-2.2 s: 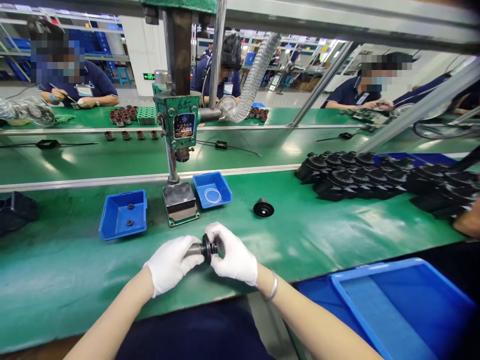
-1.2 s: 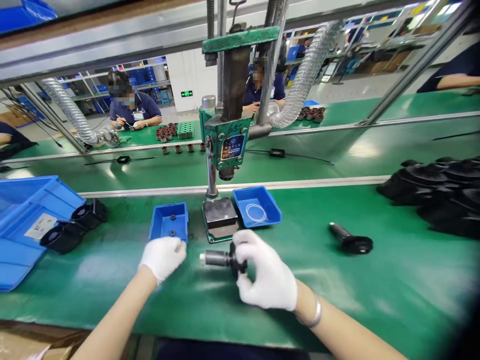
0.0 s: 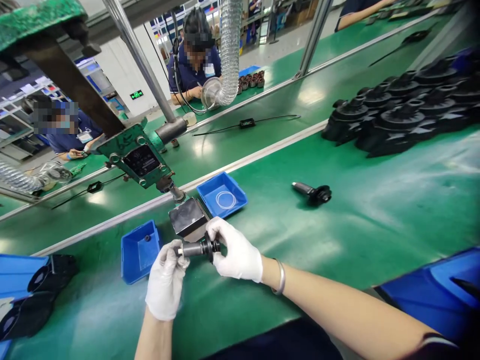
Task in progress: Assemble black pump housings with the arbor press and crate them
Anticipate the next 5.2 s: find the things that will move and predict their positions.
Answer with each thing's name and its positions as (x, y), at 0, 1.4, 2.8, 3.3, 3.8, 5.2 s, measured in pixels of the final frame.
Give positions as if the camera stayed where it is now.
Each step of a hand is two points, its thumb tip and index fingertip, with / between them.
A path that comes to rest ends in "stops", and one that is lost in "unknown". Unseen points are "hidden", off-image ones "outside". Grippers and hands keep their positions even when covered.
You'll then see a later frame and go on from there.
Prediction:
black impeller rotor with metal shaft: (201, 249) (204, 245) (200, 254) (218, 267) (234, 292) (225, 320)
black pump housing: (25, 316) (25, 316) (114, 298) (170, 302) (185, 325) (201, 341)
small black bushing: (177, 252) (179, 248) (174, 265) (190, 280) hidden hidden
left hand: (173, 249)/(178, 244) (170, 268)/(150, 239) (119, 300)/(111, 269) (177, 291)/(175, 290) (150, 307)/(164, 292) (187, 323)/(189, 304)
right hand: (219, 255)/(215, 242) (217, 250)/(216, 242) (205, 254)/(211, 245) (227, 277)/(233, 251) (247, 304)/(254, 275) (236, 337)/(225, 315)

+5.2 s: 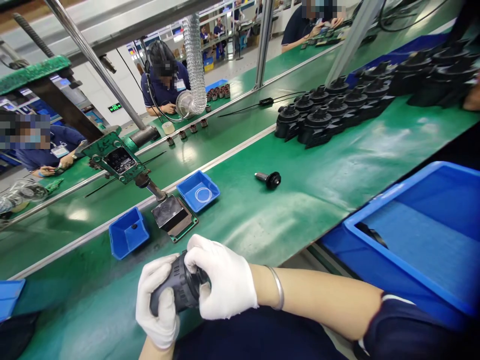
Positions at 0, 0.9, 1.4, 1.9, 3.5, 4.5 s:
black impeller rotor with metal shaft: (197, 277) (191, 258) (193, 257) (191, 254) (193, 251) (190, 248)
black pump housing: (175, 287) (177, 270) (182, 267) (182, 266) (189, 259) (196, 266)
left hand: (167, 286)/(169, 272) (208, 273)/(172, 241) (207, 273)/(171, 243) (212, 269)/(174, 244) (208, 266)/(177, 237) (202, 262)/(178, 238)
right hand: (207, 289)/(195, 271) (196, 282)/(177, 253) (211, 249)/(201, 240) (205, 274)/(192, 255) (218, 227)/(207, 225) (202, 244)/(192, 236)

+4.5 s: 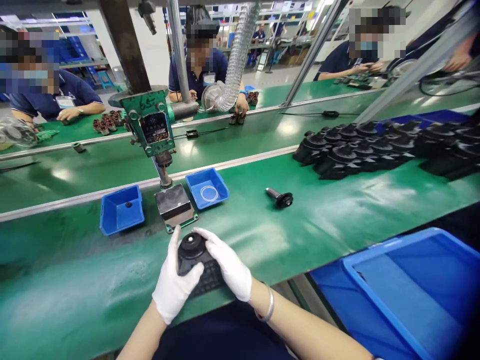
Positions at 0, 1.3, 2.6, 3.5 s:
thin white O-ring: (209, 193) (209, 193) (191, 214) (194, 250)
left hand: (200, 260)/(177, 228) (200, 269)/(176, 233) (184, 257)/(174, 231) (189, 257)/(190, 247)
right hand: (206, 242)/(195, 230) (223, 239)/(211, 244) (205, 217)/(201, 219) (204, 243)/(199, 248)

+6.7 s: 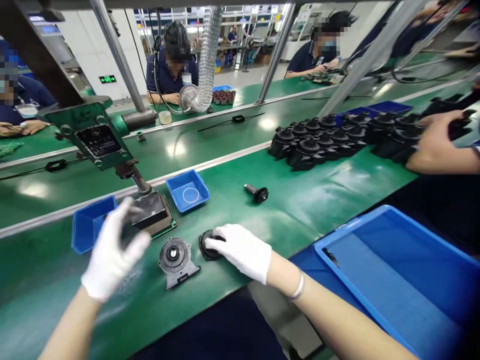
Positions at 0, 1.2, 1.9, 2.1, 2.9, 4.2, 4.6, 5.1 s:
black pump housing: (177, 263) (169, 263) (164, 272) (163, 272) (157, 271) (159, 273) (145, 256) (142, 204)
black pump cover with spout: (211, 245) (200, 236) (164, 253) (164, 252) (163, 251) (165, 254) (142, 239) (140, 189)
left hand: (149, 232)/(130, 200) (174, 282)/(154, 237) (175, 288)/(161, 239) (175, 287)/(159, 237) (174, 285)/(155, 235) (171, 280)/(158, 241) (151, 259)/(132, 225) (150, 206)/(134, 180)
right hand: (219, 247)/(207, 244) (198, 235)/(193, 224) (162, 259)/(156, 238) (162, 258)/(156, 238) (162, 257)/(158, 236) (163, 258)/(151, 229) (152, 221)/(146, 186) unknown

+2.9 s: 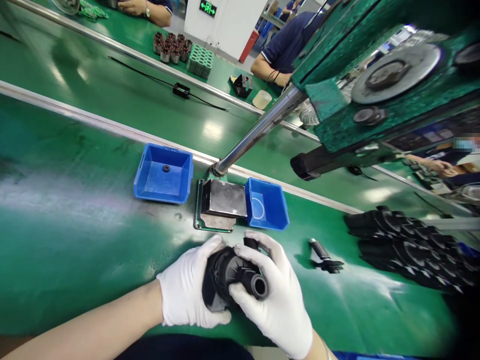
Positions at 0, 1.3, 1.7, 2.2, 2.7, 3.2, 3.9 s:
black pump housing: (215, 286) (223, 297) (238, 282) (257, 206) (249, 199) (245, 198) (252, 195)
black pump cover with spout: (243, 278) (238, 279) (238, 253) (262, 184) (253, 179) (249, 179) (254, 178)
left hand: (226, 315)/(225, 238) (222, 305)/(246, 263) (233, 283)/(239, 230) (263, 215)/(259, 165) (251, 208)/(251, 161) (249, 207)/(245, 158) (251, 211)/(247, 159)
right hand: (234, 279)/(240, 251) (228, 277)/(236, 235) (336, 289)/(350, 221) unknown

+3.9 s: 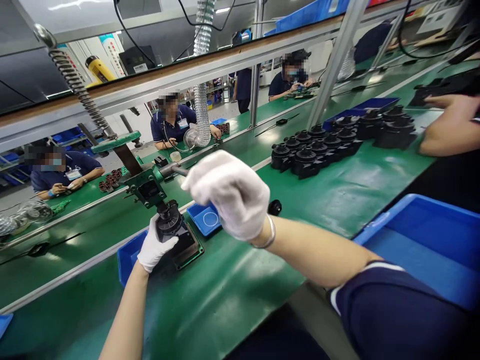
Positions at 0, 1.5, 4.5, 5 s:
black pump housing: (172, 229) (195, 299) (351, 189) (367, 150)
black pump cover with spout: (169, 220) (193, 285) (359, 177) (372, 139)
left hand: (177, 236)/(162, 215) (187, 308)/(185, 271) unknown
right hand: (200, 182)/(193, 196) (208, 281)/(195, 256) (350, 193)/(371, 173) (357, 148)/(369, 137)

